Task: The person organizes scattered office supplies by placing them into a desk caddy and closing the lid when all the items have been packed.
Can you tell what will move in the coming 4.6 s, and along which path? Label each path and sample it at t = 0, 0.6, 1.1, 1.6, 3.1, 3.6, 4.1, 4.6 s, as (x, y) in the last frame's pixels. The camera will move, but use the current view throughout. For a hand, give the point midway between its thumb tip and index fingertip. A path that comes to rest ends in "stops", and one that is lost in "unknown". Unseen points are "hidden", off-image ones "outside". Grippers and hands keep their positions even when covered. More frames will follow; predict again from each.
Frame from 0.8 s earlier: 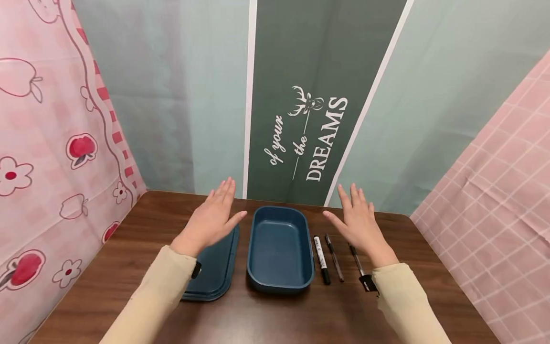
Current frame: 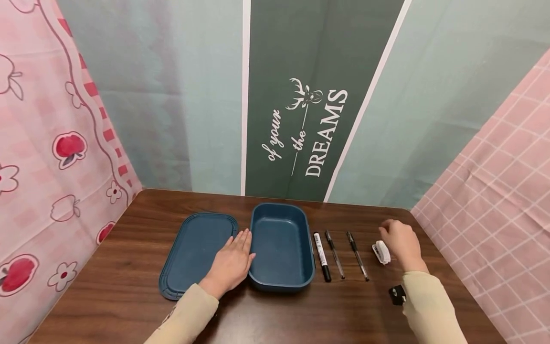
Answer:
small white stapler: (381, 252) (381, 252) (381, 251) (381, 251) (372, 244) (367, 241) (360, 236) (351, 230)
right hand: (389, 230) (395, 254) (395, 256) (395, 258) (384, 249) (379, 245) (373, 239) (364, 233)

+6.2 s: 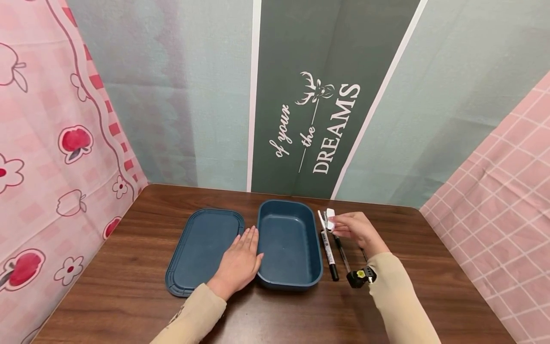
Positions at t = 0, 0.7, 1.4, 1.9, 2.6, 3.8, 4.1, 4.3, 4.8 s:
small white stapler: (327, 220) (312, 219) (303, 221) (294, 221) (277, 227) (265, 237) stops
right hand: (337, 222) (321, 221) (312, 222) (302, 223) (284, 228) (269, 239) (269, 239) (269, 240) (274, 236)

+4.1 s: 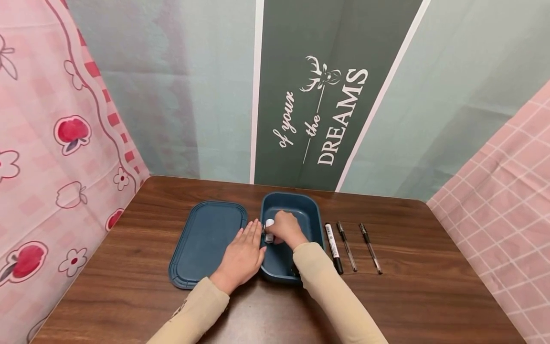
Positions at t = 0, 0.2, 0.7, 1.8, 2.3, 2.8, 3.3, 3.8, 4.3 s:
right hand: (273, 232) (273, 233) (277, 229) (328, 197) (358, 206) (375, 234) (377, 244) stops

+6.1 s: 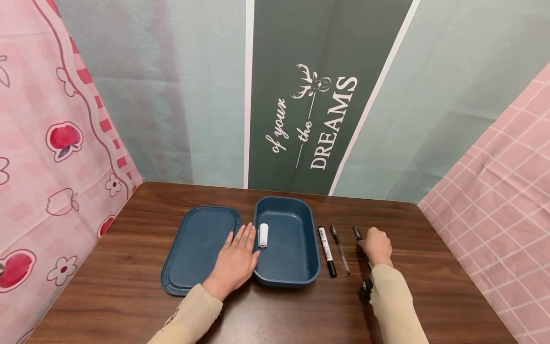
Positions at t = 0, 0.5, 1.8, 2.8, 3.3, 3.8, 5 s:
clear pen with black cap: (365, 250) (365, 251) (361, 252) (357, 245) (349, 237) (342, 234) (326, 231)
right hand: (371, 248) (372, 249) (370, 246) (365, 240) (358, 230) (348, 226) (331, 223)

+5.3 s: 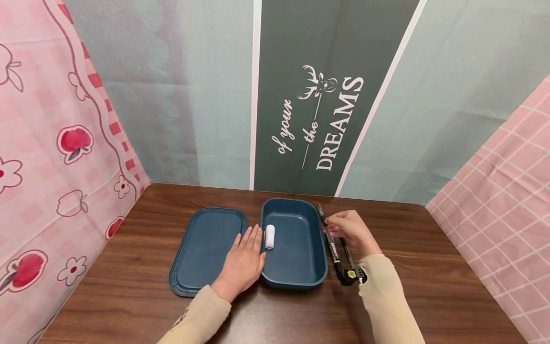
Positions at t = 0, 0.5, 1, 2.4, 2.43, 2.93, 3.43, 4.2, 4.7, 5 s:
clear pen with black cap: (327, 230) (318, 228) (310, 225) (281, 241) (281, 242) (277, 248) stops
right hand: (333, 223) (323, 220) (314, 219) (285, 235) (285, 236) (282, 240) (279, 241) (279, 241) (281, 240) (282, 237)

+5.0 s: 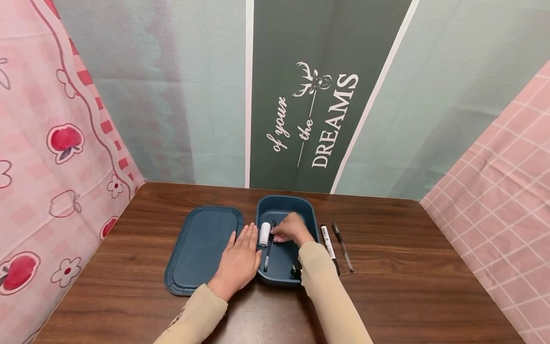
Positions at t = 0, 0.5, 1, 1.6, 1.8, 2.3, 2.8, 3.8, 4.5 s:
right hand: (277, 235) (277, 228) (282, 215) (310, 199) (322, 198) (349, 208) (351, 227) (348, 241) (346, 238)

